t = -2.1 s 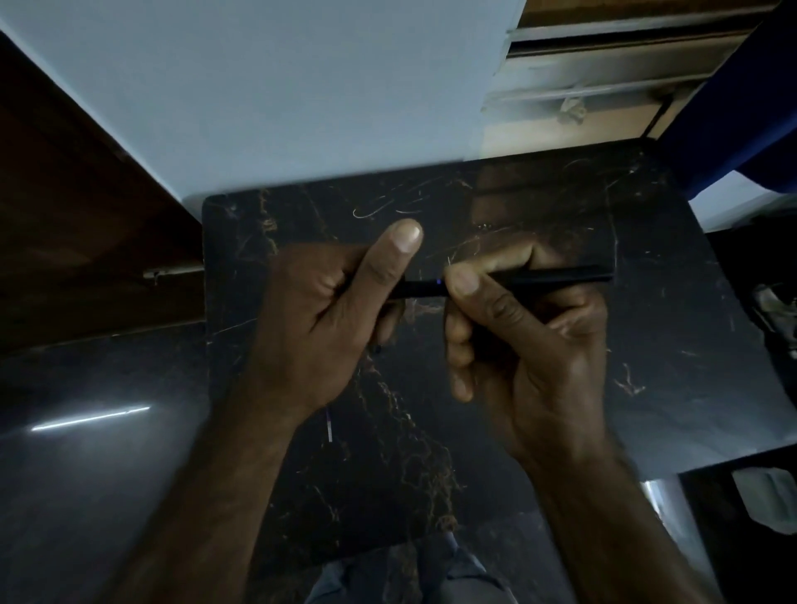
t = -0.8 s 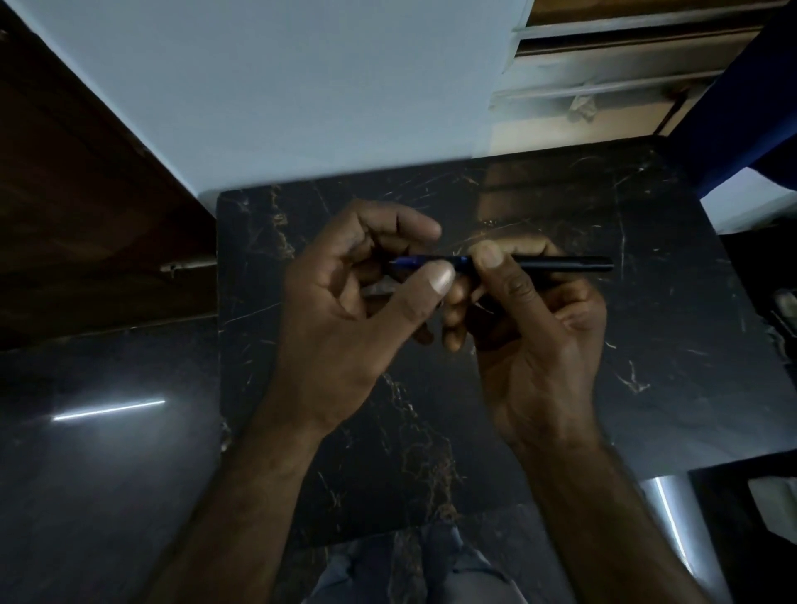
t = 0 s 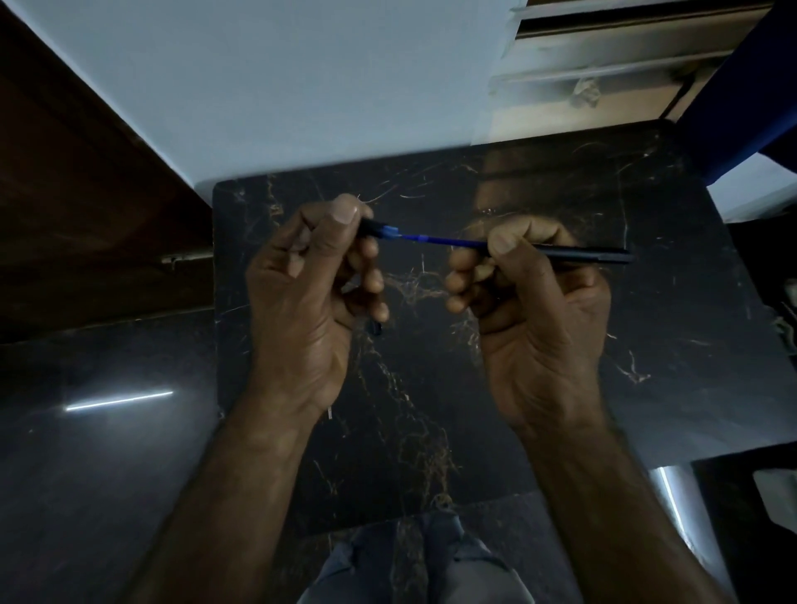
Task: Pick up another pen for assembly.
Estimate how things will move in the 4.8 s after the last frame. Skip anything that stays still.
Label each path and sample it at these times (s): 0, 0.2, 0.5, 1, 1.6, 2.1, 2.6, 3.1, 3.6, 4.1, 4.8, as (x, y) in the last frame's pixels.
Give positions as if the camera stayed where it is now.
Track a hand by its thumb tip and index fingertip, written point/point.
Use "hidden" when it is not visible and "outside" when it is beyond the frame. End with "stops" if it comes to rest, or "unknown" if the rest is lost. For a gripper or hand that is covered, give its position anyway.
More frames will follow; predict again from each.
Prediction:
black pen barrel: (558, 254) (567, 258) (559, 267) (560, 273) (549, 271) (566, 270) (559, 283) (551, 280) (526, 272) (519, 269) (517, 264)
pen grip section with blue tip: (371, 228) (348, 270) (350, 333) (351, 336) (355, 346) (355, 346) (355, 346) (355, 346) (355, 346) (355, 346) hidden
blue ink refill: (455, 243) (481, 250) (479, 262) (482, 271) (476, 261) (315, 208) (361, 334) (372, 333) stops
blue ink refill: (330, 411) (330, 411) (330, 411) (330, 411) (330, 411) (330, 411) (330, 411) (330, 411) (334, 370) (332, 342) (368, 207)
left hand: (353, 216)/(371, 226) (340, 260)/(349, 261) (365, 337)/(353, 326) (374, 340)/(350, 328) (387, 280)/(385, 258) (240, 190)/(266, 196) (352, 296)/(349, 302) (367, 294)/(357, 300) (336, 358)/(323, 365) (326, 330)/(329, 339) (341, 213)/(349, 222)
right hand: (492, 242)/(493, 243) (507, 246)/(508, 252) (502, 257)/(507, 264) (503, 266)/(508, 271) (499, 259)/(498, 266) (517, 254)/(511, 264) (508, 273)/(505, 283) (500, 273)/(499, 281) (478, 266)/(477, 278) (470, 268)/(468, 276) (480, 256)/(458, 247)

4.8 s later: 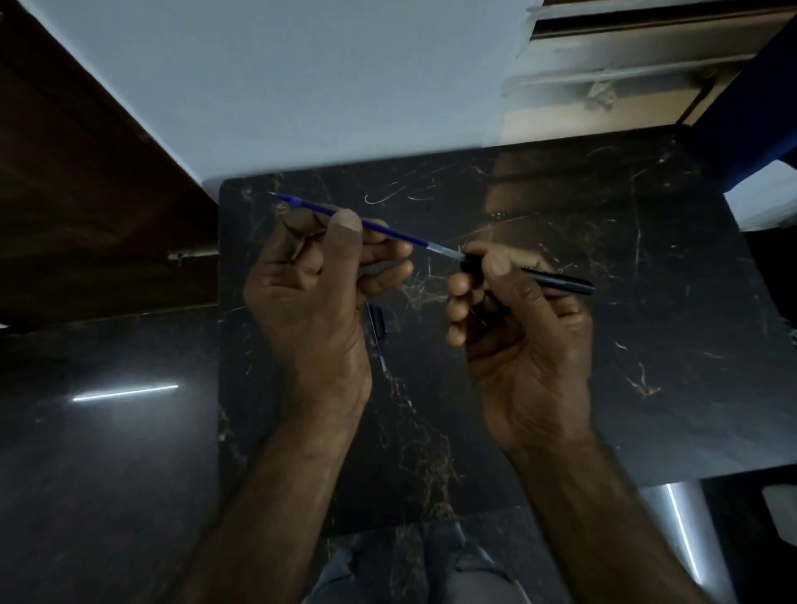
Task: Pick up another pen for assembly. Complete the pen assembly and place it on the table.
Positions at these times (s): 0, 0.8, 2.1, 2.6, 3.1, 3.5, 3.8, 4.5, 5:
black pen barrel: (528, 275) (519, 288) (562, 287) (577, 291) (560, 304) (549, 301) (528, 281) (499, 261) (483, 247)
pen grip section with blue tip: hidden hidden (394, 228) (407, 240) (439, 273) (442, 279) (422, 270) (394, 247) (375, 254)
blue ink refill: (367, 225) (427, 292) (488, 263) (501, 271) hidden hidden hidden hidden hidden
left hand: (345, 218)/(353, 227) (389, 254)/(430, 235) (397, 242)/(402, 218) (410, 248)/(413, 229) (445, 284)/(439, 267) (455, 286)/(442, 268) (435, 289)/(429, 261) (407, 263)/(401, 238) (384, 270)/(383, 245)
right hand: (489, 266)/(466, 256) (480, 275)/(477, 279) (526, 275)/(520, 281) (536, 274)/(530, 275) (513, 292)/(512, 284) (502, 286)/(496, 292) (521, 261)/(473, 295) (518, 230)/(485, 239) (489, 253)/(481, 269)

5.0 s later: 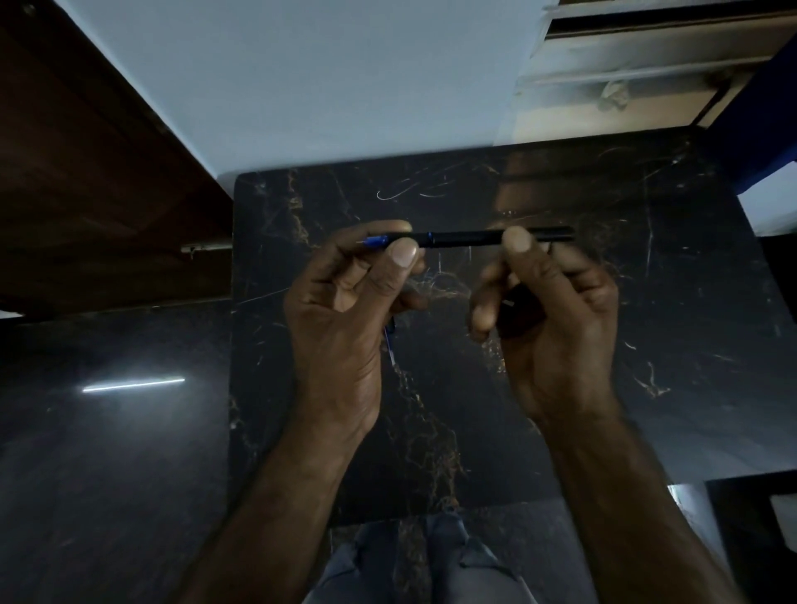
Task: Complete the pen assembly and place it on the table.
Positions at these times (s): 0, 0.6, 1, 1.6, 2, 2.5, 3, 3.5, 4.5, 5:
black pen barrel: (501, 237) (500, 255) (507, 256) (546, 300) (549, 299) (596, 257) (563, 276) (540, 288) (413, 331) (375, 358)
pen grip section with blue tip: (397, 240) (396, 252) (402, 246) (468, 290) (470, 292) (500, 219) (451, 239) (437, 244) hidden hidden
black pen cap: (391, 325) (391, 325) (391, 325) (391, 312) (391, 310) (416, 213) (384, 199) (381, 212) (367, 290) (360, 321)
left hand: (403, 257)/(402, 233) (400, 264)/(399, 241) (407, 257)/(403, 225) (403, 308)/(391, 310) (400, 315)/(388, 312) (403, 208)/(403, 190) (362, 194)/(363, 175) (358, 209)/(350, 187) (354, 293)/(342, 260) (326, 367)/(315, 334)
right hand: (506, 243)/(498, 258) (487, 253)/(488, 253) (492, 248)/(500, 266) (534, 281)/(532, 302) (537, 283)/(538, 297) (578, 243)/(548, 232) (539, 258)/(514, 252) (515, 267)/(503, 264) (392, 328)/(399, 326) (367, 346)/(378, 335)

